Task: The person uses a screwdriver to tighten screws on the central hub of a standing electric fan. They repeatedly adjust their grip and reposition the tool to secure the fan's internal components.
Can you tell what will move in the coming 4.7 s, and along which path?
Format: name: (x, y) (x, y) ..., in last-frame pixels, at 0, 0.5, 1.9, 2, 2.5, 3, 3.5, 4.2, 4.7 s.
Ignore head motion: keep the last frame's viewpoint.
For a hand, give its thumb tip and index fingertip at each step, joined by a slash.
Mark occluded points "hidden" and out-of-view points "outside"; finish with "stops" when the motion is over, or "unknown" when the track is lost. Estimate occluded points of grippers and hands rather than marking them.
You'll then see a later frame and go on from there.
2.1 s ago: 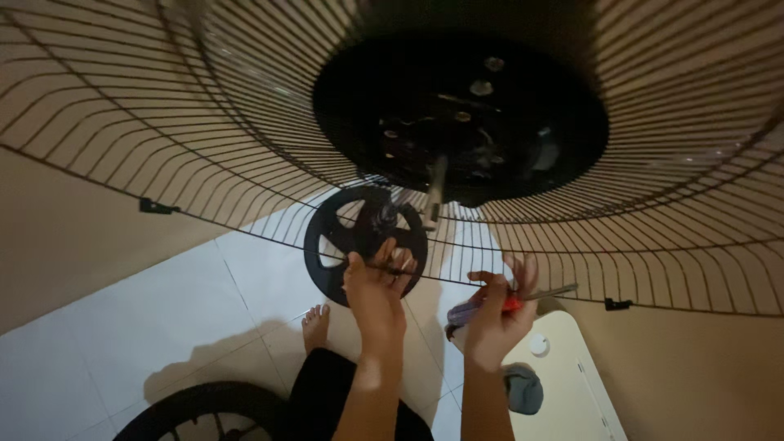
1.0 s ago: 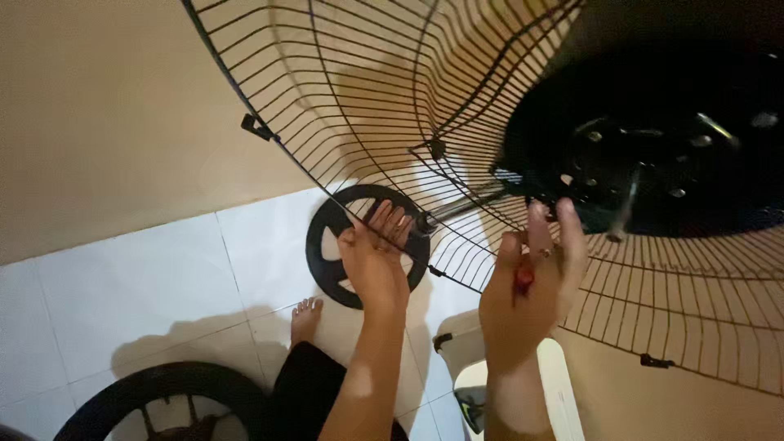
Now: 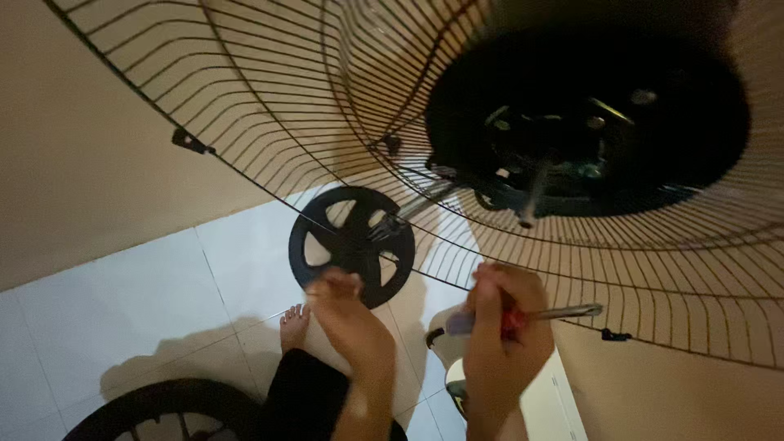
screwdriver with purple and red handle: (513, 320) (641, 313) (623, 315) (615, 312) (553, 215) (521, 211) (521, 217) (542, 224) (538, 254)
black fan head with wire grille: (582, 123) (582, 123) (582, 123) (582, 123) (582, 123) (582, 123) (582, 123) (482, 139) (468, 133)
small silver screw: hidden hidden (422, 205) (424, 190) (433, 105) (462, 68) (474, 52) hidden hidden
left hand: (327, 282)/(339, 284) (515, 265)/(530, 264) (478, 207)/(450, 220) (458, 187)/(441, 195) (489, 109)/(458, 117) (514, 73)/(495, 66) (532, 67)/(522, 46) (362, 219)/(375, 216) (364, 226)/(373, 223)
right hand: (486, 282)/(483, 269) (624, 267)/(636, 254) (616, 327)/(622, 239) (599, 329)/(612, 215) (538, 201)/(570, 126) (504, 207)/(539, 139) (499, 214)/(537, 149) (561, 197)/(542, 165) (553, 206)/(512, 199)

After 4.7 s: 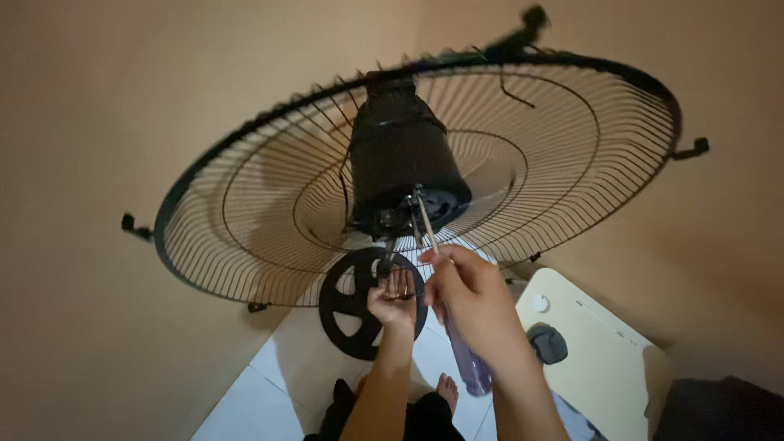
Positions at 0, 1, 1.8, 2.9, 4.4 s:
screwdriver with purple and red handle: (446, 282) (443, 281) (447, 293) (475, 290) (474, 281)
black fan head with wire grille: (409, 186) (408, 187) (410, 205) (415, 186) (430, 184)
right hand: (437, 258)/(422, 261) (430, 279)/(432, 254) (434, 288)/(418, 261) (465, 311)/(470, 268) (462, 299)/(470, 259)

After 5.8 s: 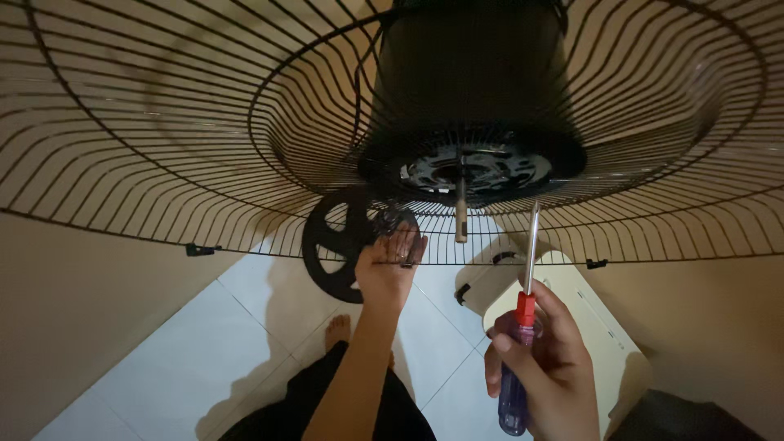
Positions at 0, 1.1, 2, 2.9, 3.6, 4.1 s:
screwdriver with purple and red handle: (524, 315) (554, 328) (546, 319) (537, 302) (541, 298) (540, 281)
black fan head with wire grille: (472, 145) (507, 129) stops
small silver screw: hidden (547, 219) (531, 191) (521, 169) (521, 162) (503, 160)
left hand: (381, 249)/(377, 262) (527, 201)/(549, 199) (521, 199)/(559, 181) (509, 182)/(556, 181) (539, 279)/(544, 259) (551, 280)/(557, 260)
right hand: (498, 338)/(524, 280) (542, 362)/(573, 302) (540, 358)/(554, 320) (532, 340)/(542, 296) (544, 346)/(554, 292) (537, 374)/(563, 339)

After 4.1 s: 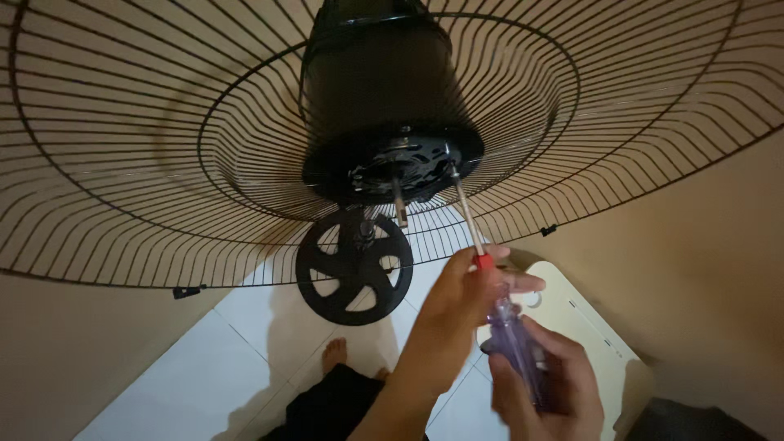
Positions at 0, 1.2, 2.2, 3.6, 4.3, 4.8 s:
screwdriver with purple and red handle: (490, 276) (494, 276) (478, 279) (489, 268) (478, 259) (465, 256)
black fan head with wire grille: (393, 145) (393, 145) (393, 145) (393, 145) (357, 125) (369, 115)
small silver screw: (453, 170) (455, 162) (440, 173) (448, 163) (438, 157) (439, 158)
left hand: (486, 270)/(501, 255) (507, 279)/(521, 244) (491, 262)/(486, 226) (485, 226)/(482, 205) (384, 262)/(370, 226) (380, 251)/(372, 215)
right hand: (499, 364)/(523, 331) (523, 362)/(502, 329) (470, 361)/(533, 326) (495, 331)/(526, 317) (492, 310)/(499, 280) (474, 287)/(473, 288)

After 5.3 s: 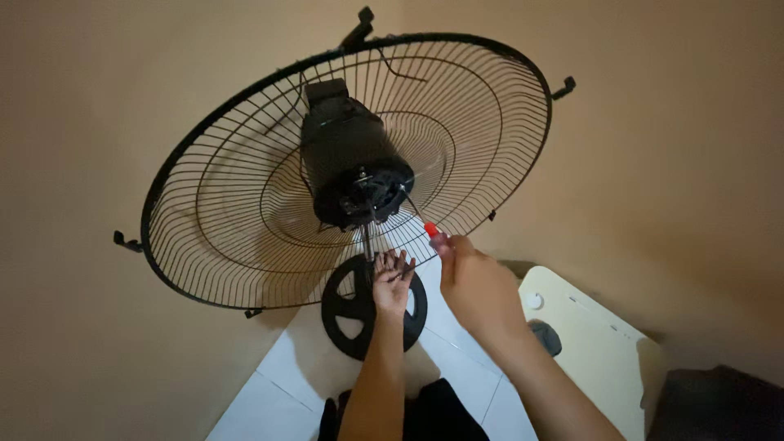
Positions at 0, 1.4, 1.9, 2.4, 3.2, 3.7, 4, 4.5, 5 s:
screwdriver with purple and red handle: (437, 239) (437, 243) (443, 236) (436, 234) (433, 218) (418, 217) (428, 223) (434, 224) (426, 230)
black fan head with wire grille: (359, 178) (354, 181) (362, 176) (366, 170) (358, 163) (350, 168) (346, 160) (349, 158) (345, 165)
small silver screw: (402, 187) (400, 193) (405, 185) (406, 179) (395, 168) (382, 168) (391, 164) (398, 165) (390, 168)
right hand: (446, 249)/(455, 249) (442, 271)/(454, 254) (448, 267)/(464, 246) (442, 243)/(449, 231) (434, 239)/(446, 222) (420, 235)/(431, 228) (444, 236)/(433, 239) (434, 255)/(448, 235) (440, 228)/(426, 246)

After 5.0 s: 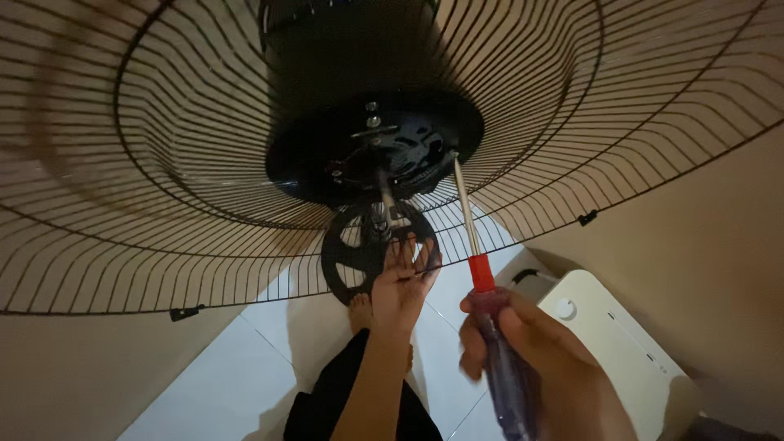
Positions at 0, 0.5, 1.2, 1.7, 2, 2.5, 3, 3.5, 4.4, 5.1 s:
screwdriver with purple and red handle: (485, 288) (524, 270) (478, 293) (484, 300) (483, 293) (480, 282) (510, 299) (479, 284) (534, 364) (552, 437)
black fan head with wire grille: (374, 129) (372, 130) (378, 154) (371, 156) (371, 156) (371, 156) (371, 156) (371, 156) (371, 156) hidden
small silver screw: (454, 154) (451, 158) (449, 176) (451, 174) (449, 168) (438, 169) (449, 173) (422, 177) hidden hidden
left hand: (411, 273)/(396, 237) (409, 267)/(392, 229) (402, 269)/(397, 238) (446, 268)/(470, 260) (439, 227)/(492, 206) (461, 224)/(482, 202) (496, 268)/(513, 262) (469, 230)/(497, 212) (486, 295)/(504, 285) (519, 396)/(513, 393)
right hand: (514, 300)/(477, 312) (537, 277)/(501, 288) (471, 291)/(453, 263) (467, 306)/(465, 286) (488, 289)/(459, 289) (489, 369)/(519, 328) (521, 412)/(580, 352) (501, 366)/(497, 324) (524, 383)/(515, 351) (547, 420)/(540, 422)

